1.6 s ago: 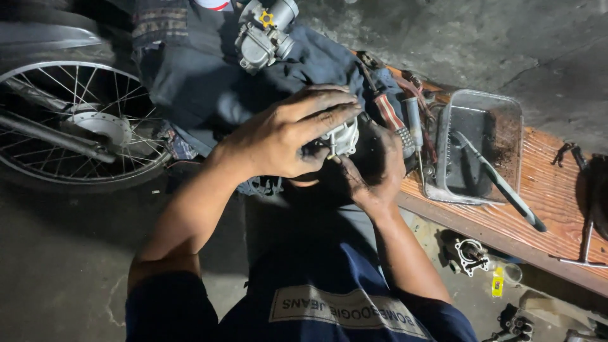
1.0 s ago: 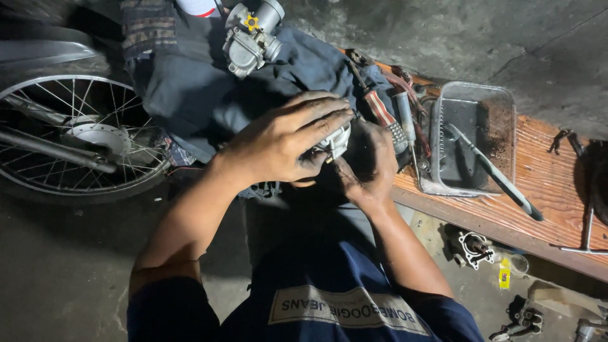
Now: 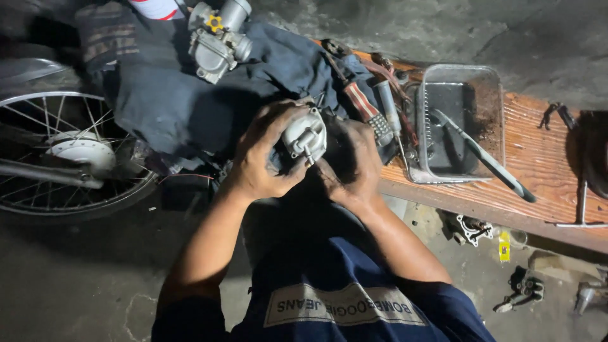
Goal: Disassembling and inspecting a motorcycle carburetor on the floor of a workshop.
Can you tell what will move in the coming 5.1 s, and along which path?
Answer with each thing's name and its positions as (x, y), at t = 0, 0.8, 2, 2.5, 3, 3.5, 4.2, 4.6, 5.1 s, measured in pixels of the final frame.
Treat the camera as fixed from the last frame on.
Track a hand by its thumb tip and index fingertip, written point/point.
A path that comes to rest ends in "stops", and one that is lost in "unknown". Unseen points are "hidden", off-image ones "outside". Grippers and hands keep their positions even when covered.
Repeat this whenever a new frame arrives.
silver carburetor with domed float bowl: (306, 136) (309, 134) (320, 129) (323, 127) (323, 127) (320, 127) (319, 126) (323, 124) (331, 118)
left hand: (313, 158)/(306, 111) (315, 152)/(306, 109) (316, 152)/(313, 101) (319, 151)/(319, 101) (320, 150)/(318, 100) (317, 150)/(316, 101) (316, 150)/(314, 99) (323, 148)/(315, 98) (338, 140)/(319, 94)
right hand: (311, 158)/(336, 122) (313, 155)/(337, 116) (409, 140)/(402, 138) (405, 126)/(380, 90) (405, 133)/(414, 124) (413, 136)/(406, 136) (444, 157)/(437, 165) (412, 137)/(413, 121) (357, 145)/(348, 132)

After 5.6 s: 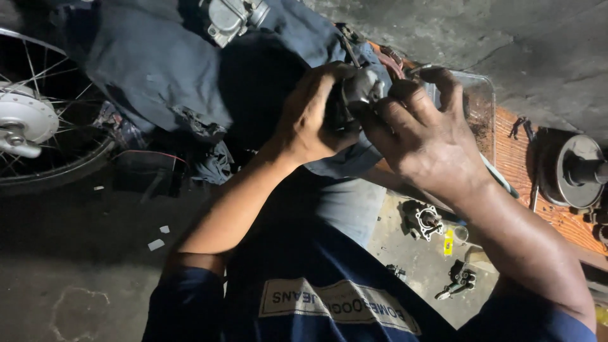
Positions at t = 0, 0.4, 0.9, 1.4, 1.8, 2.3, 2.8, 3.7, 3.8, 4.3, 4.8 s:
silver carburetor with domed float bowl: (358, 95) (357, 94) (360, 93) (355, 96) (352, 96) (353, 97) (354, 103) (342, 138) (343, 139) (341, 134) (341, 112)
left hand: (360, 123)/(351, 70) (359, 121)/(350, 66) (356, 125)/(354, 71) (360, 124)/(348, 69) (353, 124)/(338, 71) (358, 118)/(344, 74) (356, 122)/(346, 79) (341, 148)/(339, 120) (341, 151)/(341, 121) (341, 148)/(336, 116) (333, 136)/(329, 81)
right hand: (383, 126)/(360, 109) (383, 125)/(371, 110) (386, 128)/(364, 110) (376, 121)/(364, 111) (373, 124)/(357, 117) (419, 165)/(421, 169) (394, 159)/(409, 131) (370, 110)/(371, 115) (374, 111)/(374, 120) (378, 123)/(387, 134) (366, 96)/(359, 78)

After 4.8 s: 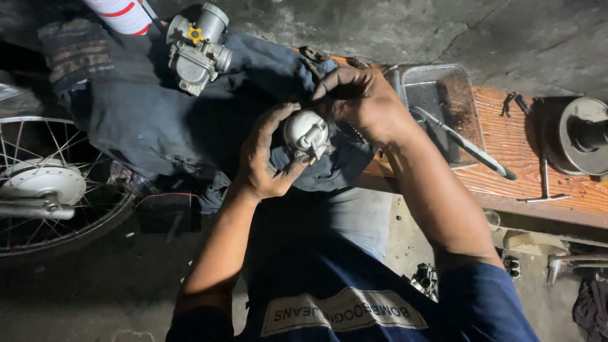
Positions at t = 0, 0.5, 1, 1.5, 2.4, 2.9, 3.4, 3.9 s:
silver carburetor with domed float bowl: (308, 134) (296, 134) (297, 142) (307, 145) (308, 147) (310, 147) (309, 145) (295, 151)
screwdriver with stars-and-stripes handle: (346, 119) (343, 109) (380, 94) (398, 89) (370, 98) (353, 75) (363, 79) (325, 95)
left hand: (307, 157)/(289, 110) (301, 156)/(291, 109) (303, 165)/(295, 117) (310, 167)/(304, 122) (311, 168)/(308, 124) (312, 166)/(310, 124) (312, 165)/(304, 122) (307, 167)/(296, 124)
right hand: (331, 113)/(319, 100) (335, 106)/(327, 79) (431, 80)/(424, 79) (418, 94)/(473, 32) (377, 111)/(396, 43) (331, 90)/(369, 1) (353, 89)/(395, 17) (300, 140)/(329, 76)

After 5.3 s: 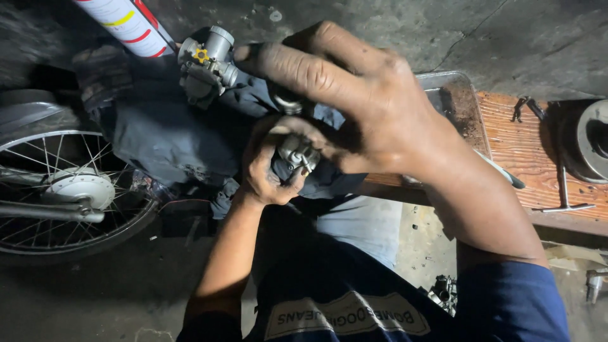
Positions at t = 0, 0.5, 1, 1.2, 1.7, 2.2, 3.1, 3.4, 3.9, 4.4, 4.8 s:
screwdriver with stars-and-stripes handle: (290, 97) (296, 84) (301, 76) (298, 71) (304, 65) (309, 69) (312, 67) (313, 68) (310, 71) (320, 74) (322, 71)
left hand: (306, 168)/(297, 138) (305, 165)/(296, 131) (301, 165)/(289, 124) (302, 165)/(291, 124) (302, 164)/(290, 124) (301, 165)/(289, 125) (302, 165)/(292, 124) stops
right hand: (292, 123)/(257, 55) (267, 103)/(264, 28) (271, 92)/(276, 21) (285, 101)/(265, 23) (314, 114)/(282, 9) (269, 85)/(282, 11) (284, 87)/outside (278, 79)/(300, 5) (308, 99)/(292, 8) (278, 95)/(299, 9) (279, 95)/(307, 5)

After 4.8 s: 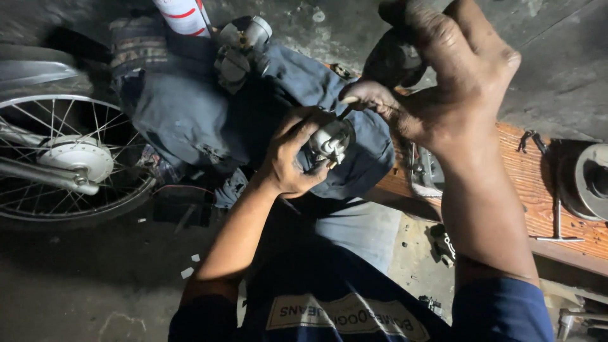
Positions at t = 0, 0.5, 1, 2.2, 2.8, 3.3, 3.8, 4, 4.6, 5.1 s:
screwdriver with stars-and-stripes handle: (386, 68) (382, 69) (379, 66) (390, 68) (381, 70) (442, 95) (388, 96) (387, 95) (373, 109) (376, 117)
left hand: (328, 161)/(329, 119) (331, 161)/(332, 119) (332, 161)/(332, 120) (333, 160)/(331, 116) (333, 157)/(335, 116) (332, 157)/(333, 110) (333, 156)/(335, 109) (335, 156)/(337, 111) (333, 161)/(341, 110) (339, 159)/(344, 112)
right hand: (337, 86)/(388, 5) (374, 85)/(387, 9) (374, 78)/(385, 2) (356, 75)/outside (374, 96)/outside (442, 99)/(562, 0) (376, 107)/(430, 32) (373, 105)/(423, 34) (347, 129)/(390, 62) (362, 139)/(382, 63)

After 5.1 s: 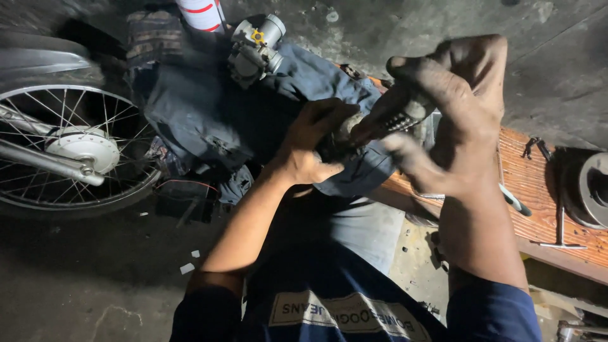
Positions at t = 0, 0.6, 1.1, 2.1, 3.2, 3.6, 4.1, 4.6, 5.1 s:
screwdriver with stars-and-stripes handle: (389, 114) (390, 128) (400, 129) (402, 106) (406, 111) (407, 121) (408, 121) (418, 117) (427, 115)
right hand: (374, 135)/(397, 60) (409, 146)/(405, 99) (361, 139)/(416, 77) (400, 124)/(426, 45) (402, 130)/(428, 56) (411, 142)/(428, 71) (411, 135)/(444, 74) (399, 136)/(452, 59) (418, 127)/(461, 55)

